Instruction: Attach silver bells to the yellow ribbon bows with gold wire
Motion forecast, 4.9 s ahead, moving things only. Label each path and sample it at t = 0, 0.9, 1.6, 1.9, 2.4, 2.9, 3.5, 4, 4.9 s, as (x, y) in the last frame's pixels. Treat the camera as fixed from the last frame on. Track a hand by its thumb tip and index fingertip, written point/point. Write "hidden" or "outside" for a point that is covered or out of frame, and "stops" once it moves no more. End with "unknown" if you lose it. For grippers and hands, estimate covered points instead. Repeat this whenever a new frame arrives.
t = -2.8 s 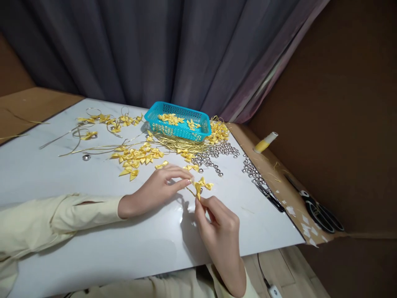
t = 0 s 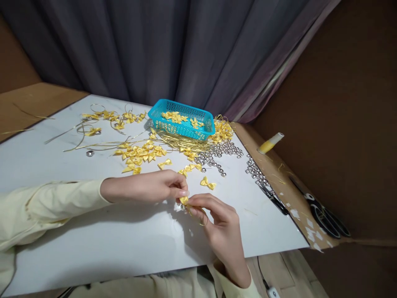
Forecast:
yellow ribbon bow with silver bell and gold wire: (184, 203) (191, 200) (188, 200) (188, 203) (192, 199) (197, 193) (196, 208) (197, 202) hidden
left hand: (187, 194)/(182, 201) (191, 189)/(184, 195) (190, 190)/(192, 192) (189, 195)/(194, 196) (196, 194)/(197, 195) (200, 199)/(200, 188) (199, 203)/(186, 211) (204, 196)/(189, 207) (241, 120)/(241, 116)
right hand: (193, 205)/(185, 208) (195, 205)/(193, 196) (192, 206)/(191, 201) (193, 202)/(191, 203) (209, 202)/(195, 197) (202, 200)/(195, 196) (199, 205)/(194, 212) (193, 206)/(196, 201) (271, 193)/(263, 194)

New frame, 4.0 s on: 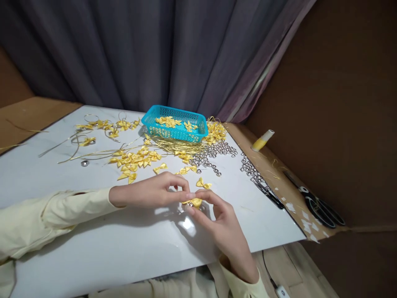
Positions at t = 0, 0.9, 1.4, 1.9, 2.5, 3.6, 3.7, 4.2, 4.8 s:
left hand: (197, 196)/(185, 208) (232, 121)/(232, 117) (223, 102)/(209, 114) (127, 205)/(136, 199) (132, 206)/(145, 196) (173, 169)/(169, 187) (168, 170)/(163, 188) (166, 164)/(163, 179) (167, 178)/(171, 185)
right hand: (189, 207)/(191, 202) (264, 189)/(257, 191) (262, 198)/(265, 223) (210, 188)/(216, 199) (151, 207)/(160, 202) (189, 149)/(189, 138) (180, 165)/(181, 140) (167, 175)/(169, 190) (167, 169)/(177, 185)

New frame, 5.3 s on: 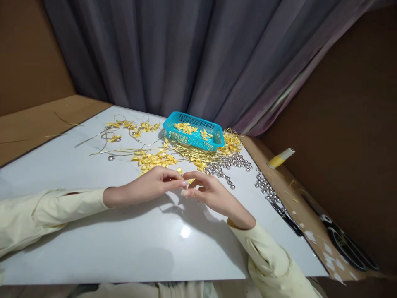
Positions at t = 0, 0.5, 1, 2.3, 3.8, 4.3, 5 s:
left hand: (189, 183)/(182, 194) (187, 181)/(178, 193) (187, 182)/(182, 190) (184, 193)/(180, 197) (180, 183)/(183, 189) (178, 183)/(184, 187) (184, 187)/(183, 194)
right hand: (181, 189)/(180, 183) (184, 184)/(186, 189) (185, 185)/(185, 165) (188, 189)/(174, 190) (189, 184)/(178, 178) (189, 185)/(180, 187) (191, 190)/(183, 193)

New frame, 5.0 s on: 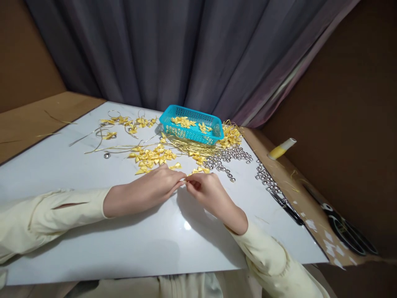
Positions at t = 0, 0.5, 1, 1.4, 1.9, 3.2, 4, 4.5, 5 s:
left hand: (183, 182)/(183, 189) (176, 181)/(175, 190) (183, 178)/(176, 181) (193, 175)/(177, 189) (187, 171)/(188, 178) (190, 184)/(185, 190) (188, 172)/(179, 181) (188, 174)/(177, 184) (189, 171)/(176, 180)
right hand: (191, 184)/(183, 187) (200, 183)/(193, 185) (184, 183)/(182, 185) (194, 185)/(188, 188) (192, 177)/(192, 187) (189, 179)/(189, 191) (181, 181)/(184, 188) (186, 179)/(188, 190) (188, 176)/(181, 168)

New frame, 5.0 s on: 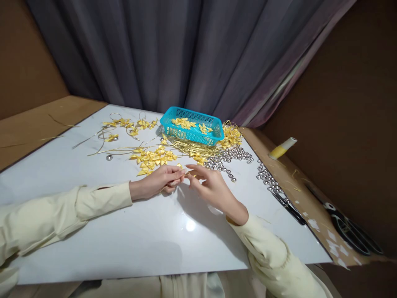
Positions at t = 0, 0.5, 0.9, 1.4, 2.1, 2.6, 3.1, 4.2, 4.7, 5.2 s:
left hand: (191, 172)/(177, 181) (190, 172)/(177, 182) (190, 173)/(177, 182) (188, 171)/(177, 184) (181, 183)/(187, 178) (182, 179)/(185, 182) (186, 182)/(180, 186) (184, 177)/(178, 177) (182, 176)/(175, 171) (181, 174)/(176, 170)
right hand: (189, 177)/(182, 168) (190, 176)/(183, 172) (188, 177)/(181, 176) (192, 178)/(186, 184) (193, 182)/(187, 189) (195, 181)/(187, 180) (194, 179)/(188, 175) (195, 178)/(183, 177) (195, 177)/(182, 175) (192, 177)/(179, 174)

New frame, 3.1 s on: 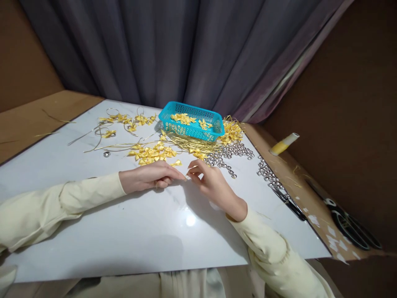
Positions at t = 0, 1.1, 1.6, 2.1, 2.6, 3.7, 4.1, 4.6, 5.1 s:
left hand: (186, 179)/(180, 183) (184, 174)/(177, 174) (182, 173)/(175, 168) (181, 171)/(175, 167) (180, 173)/(174, 168) (183, 180)/(172, 174) (184, 181)/(170, 175) (186, 179)/(174, 176) (185, 178)/(186, 179)
right hand: (194, 176)/(188, 171) (195, 174)/(182, 174) (195, 174)/(182, 172) (192, 174)/(179, 171) (191, 176)/(177, 175) (198, 183)/(183, 180) (194, 180)/(184, 182) (202, 180)/(188, 181) (200, 175)/(197, 180)

